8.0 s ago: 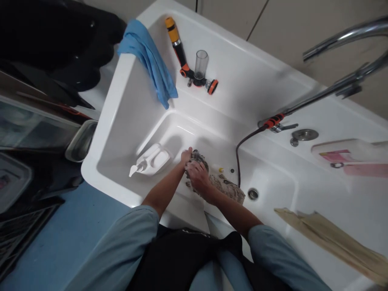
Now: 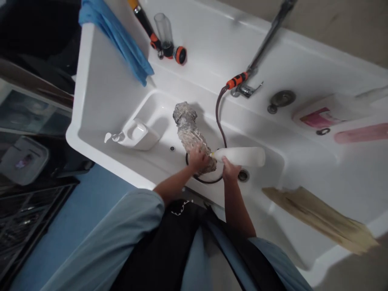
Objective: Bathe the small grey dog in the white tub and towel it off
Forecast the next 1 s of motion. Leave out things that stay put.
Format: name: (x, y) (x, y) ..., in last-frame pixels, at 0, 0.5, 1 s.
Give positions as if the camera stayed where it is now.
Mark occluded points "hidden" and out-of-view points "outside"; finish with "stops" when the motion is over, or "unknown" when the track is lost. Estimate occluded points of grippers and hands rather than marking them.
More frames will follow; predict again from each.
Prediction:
small grey dog: (193, 139) (196, 143) (199, 147)
translucent white squeeze bottle: (241, 157) (247, 173) (254, 194)

